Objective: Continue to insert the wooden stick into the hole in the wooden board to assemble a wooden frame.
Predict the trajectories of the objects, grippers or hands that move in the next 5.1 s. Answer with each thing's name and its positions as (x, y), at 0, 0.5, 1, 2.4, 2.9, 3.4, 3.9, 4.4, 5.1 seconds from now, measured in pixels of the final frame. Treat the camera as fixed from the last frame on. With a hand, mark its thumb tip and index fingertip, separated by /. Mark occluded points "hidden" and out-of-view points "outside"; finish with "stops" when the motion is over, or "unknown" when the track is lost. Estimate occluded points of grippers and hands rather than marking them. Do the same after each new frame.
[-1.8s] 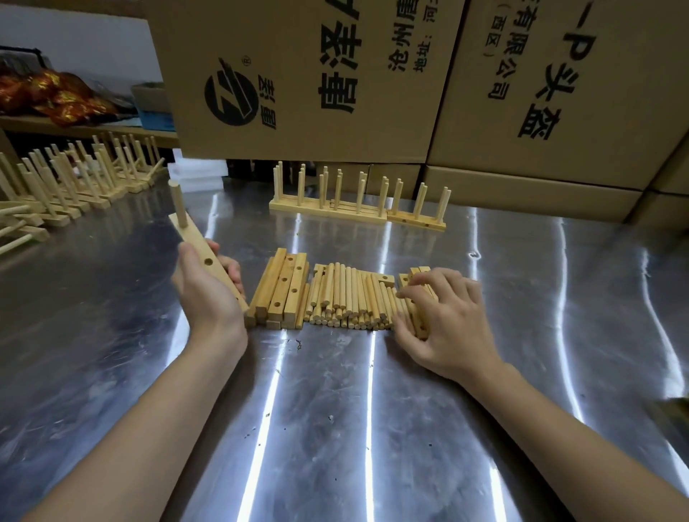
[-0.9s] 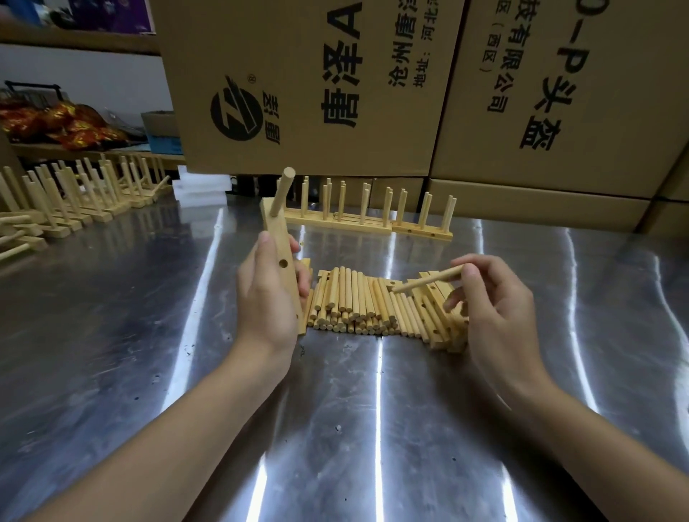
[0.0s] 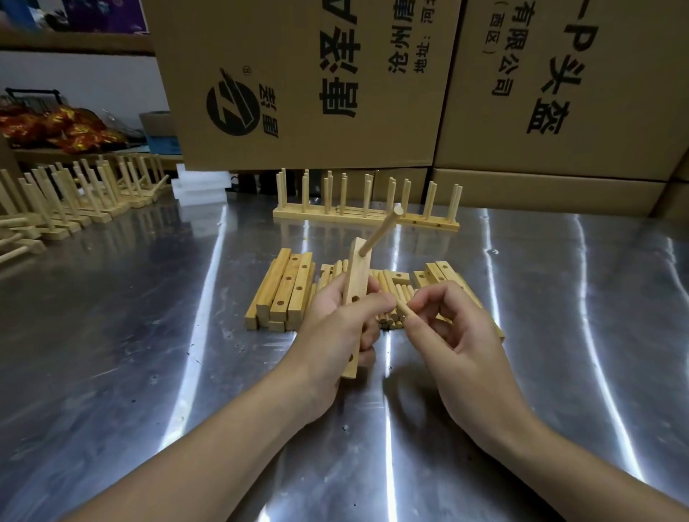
drilled wooden bar with end peg: (355, 306) (360, 305) (369, 306) (353, 272) (300, 275) (310, 284) (328, 295) (341, 300) (340, 300)
round wooden stick: (415, 316) (419, 314) (417, 319) (397, 300) (339, 249) (342, 252) (353, 257) (367, 261) (368, 263)
round wooden stick: hidden hidden hidden hidden hidden (423, 283) (381, 318) (388, 325) (393, 315)
left hand: (394, 298)/(381, 291) (354, 265)/(394, 286) (365, 270)/(396, 293) (354, 252)/(376, 273) (292, 246)/(317, 252) (304, 256)/(327, 263) (324, 264)/(347, 274) (334, 269)/(362, 277) (335, 270)/(360, 279)
right hand: (408, 317)/(411, 316) (397, 314)/(402, 306) (398, 321)/(397, 309) (433, 271)/(410, 314) (453, 344)/(446, 316) (470, 267)/(447, 264) (417, 306)/(398, 295) (382, 340)/(365, 325) (399, 318)/(385, 307)

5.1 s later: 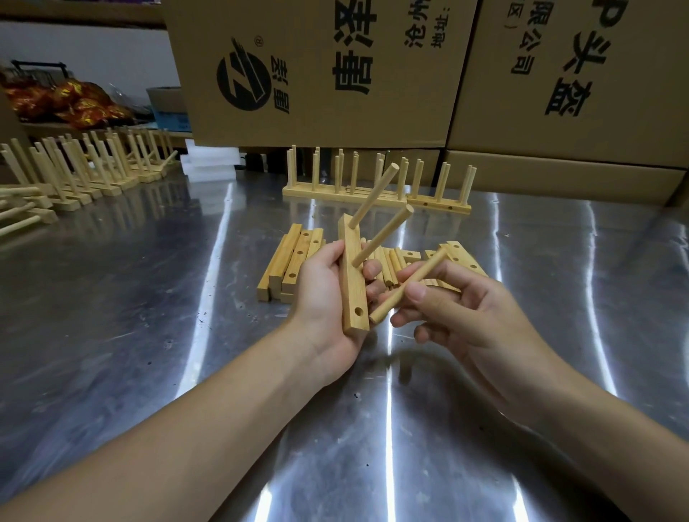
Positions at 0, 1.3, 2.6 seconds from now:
drilled wooden bar with end peg: (353, 272) (348, 263) (370, 243)
round wooden stick: (382, 236) (393, 241) (422, 260)
round wooden stick: (408, 285) (418, 296) (408, 320)
left hand: (349, 242)/(373, 252) (342, 231)/(365, 246) (365, 201)/(394, 239)
right hand: (415, 287)/(400, 278) (406, 301)/(392, 315) (379, 309)/(396, 344)

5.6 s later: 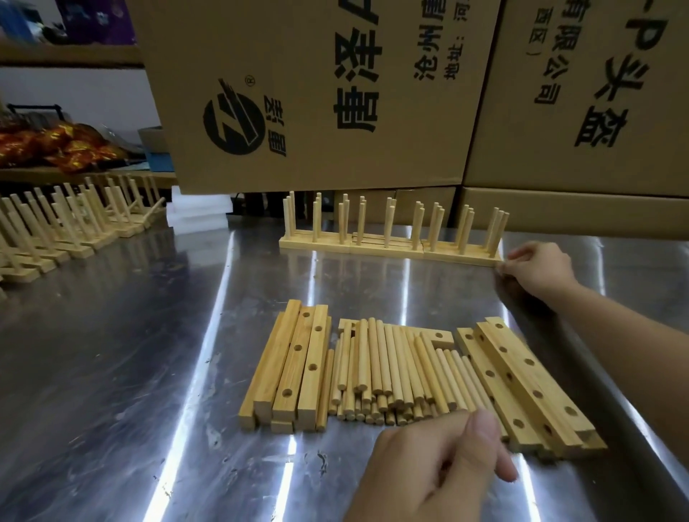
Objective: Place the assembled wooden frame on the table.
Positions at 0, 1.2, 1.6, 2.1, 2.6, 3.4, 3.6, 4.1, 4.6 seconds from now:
drilled wooden bar with end peg: (461, 257) (479, 268) stops
round wooden stick: (466, 231) (483, 238) stops
round wooden stick: (498, 235) (521, 242) stops
drilled wooden bar: (258, 373) (260, 372) (259, 364) (239, 357) (457, 473) outside outside (448, 485) (453, 507)
left hand: (511, 388)/(493, 426) (263, 328)/(259, 350) (268, 337)/(271, 347) (252, 338)/(240, 339) (451, 447)/(457, 432) (386, 430)/(371, 446) outside/(437, 497) (434, 456)/(424, 449) (451, 520)/(429, 472)
right hand: (497, 265)/(506, 260) (571, 352)/(563, 358) (563, 355)/(560, 363) (570, 354)/(563, 359) (571, 353)/(563, 359) (471, 415)/(455, 372) (451, 428)/(433, 380) (495, 369)/(485, 364) (526, 359)/(515, 352)

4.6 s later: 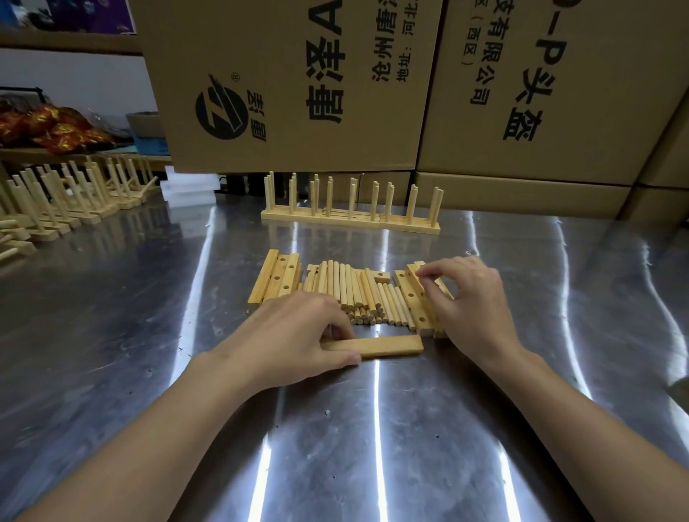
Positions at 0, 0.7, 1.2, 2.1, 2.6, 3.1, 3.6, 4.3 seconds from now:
drilled wooden bar: (366, 347) (372, 374) (374, 359) (373, 359) (354, 322) (348, 319) (335, 316) (346, 282)
round wooden stick: hidden hidden hidden hidden (393, 256) (376, 256) (373, 260) (322, 214)
left hand: (366, 356)/(358, 340) (342, 376)/(344, 364) (342, 369)/(345, 357) (343, 369)/(345, 355) (343, 282)/(342, 261) (334, 275)/(336, 254) (334, 264)/(335, 249) (305, 251)/(312, 243)
right hand: (425, 277)/(420, 274) (424, 283)/(417, 281) (408, 324)/(401, 308) (381, 310)/(376, 295) (428, 251)/(420, 240) (415, 251)/(408, 237) (413, 251)/(407, 275) (398, 323)/(393, 305)

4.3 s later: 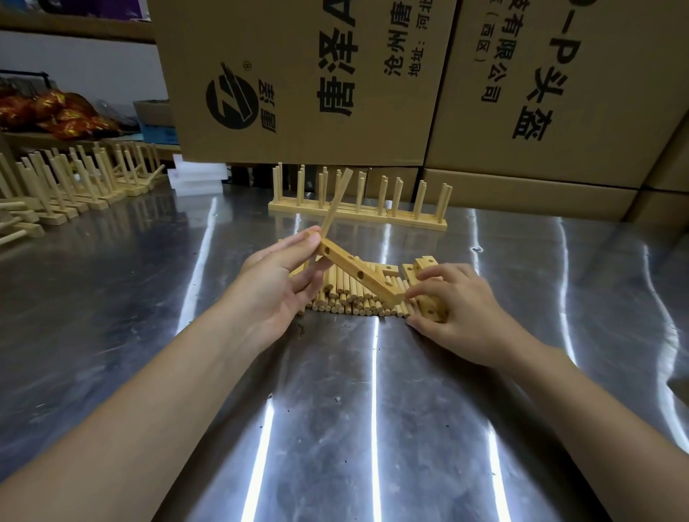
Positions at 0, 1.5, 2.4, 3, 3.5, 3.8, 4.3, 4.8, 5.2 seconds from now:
drilled wooden bar: (358, 271) (342, 269) (338, 269) (337, 272) (337, 272) (340, 275) (339, 276) (352, 287) (356, 296)
round wooden stick: (336, 203) (332, 206) (330, 204) (331, 206) (331, 206) (333, 206) (333, 207) (350, 222) (367, 231)
round wooden stick: hidden hidden (415, 306) (420, 313) (419, 307) (427, 279) (402, 308) (391, 273) (389, 289)
left hand: (318, 240)/(325, 232) (310, 232)/(319, 234) (307, 230)/(318, 231) (309, 232)/(319, 234) (308, 231)/(319, 233) (310, 232)/(321, 233) (306, 233)/(318, 231) (328, 247)/(334, 229) (332, 254)/(338, 236)
right hand: (407, 315)/(403, 297) (397, 309)/(397, 305) (426, 329)/(419, 310) (419, 338)/(417, 318) (421, 311)/(420, 310) (451, 250)/(439, 258) (400, 304)/(400, 286) (397, 275)/(377, 269) (392, 287)/(375, 280)

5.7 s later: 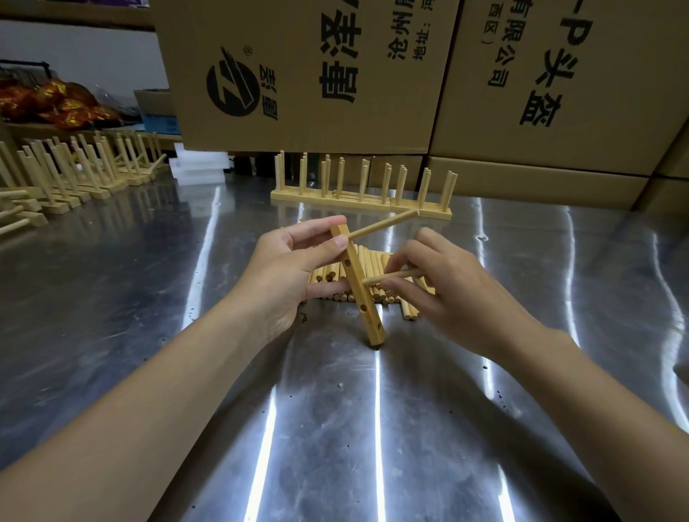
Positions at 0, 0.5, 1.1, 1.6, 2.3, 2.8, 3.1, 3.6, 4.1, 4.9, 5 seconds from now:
drilled wooden bar: (358, 285) (350, 283) (348, 283) (347, 282) (348, 283) (346, 282) (348, 283) (347, 284) (344, 278) (344, 274) (344, 272)
round wooden stick: (382, 224) (370, 222) (368, 222) (368, 222) (369, 222) (367, 222) (367, 222) (367, 223) (361, 215) (355, 209) (352, 207)
round wooden stick: (394, 276) (389, 269) (386, 268) (386, 269) (388, 269) (385, 269) (386, 269) (385, 269) (381, 260) (378, 253) (376, 250)
round wooden stick: (413, 296) (413, 296) (413, 296) (417, 294) (416, 294) (416, 292) (415, 293) (416, 290) (416, 289) (418, 264) (416, 264)
left hand: (342, 246)/(345, 224) (332, 242)/(336, 222) (328, 241)/(333, 222) (329, 240)/(334, 223) (329, 241)/(335, 223) (329, 240)/(334, 224) (329, 241)/(334, 223) (329, 241)/(334, 224) (323, 236)/(328, 221) (319, 236)/(325, 220) (318, 234)/(323, 220)
right hand: (385, 280)/(389, 275) (435, 232)/(415, 248) (412, 319)/(414, 294) (418, 305)/(422, 300) (418, 312)/(419, 300) (420, 305)/(425, 309) (413, 308)/(424, 311) (430, 282)/(442, 285) (427, 261)/(428, 259) (424, 256)/(433, 226) (420, 256)/(429, 226)

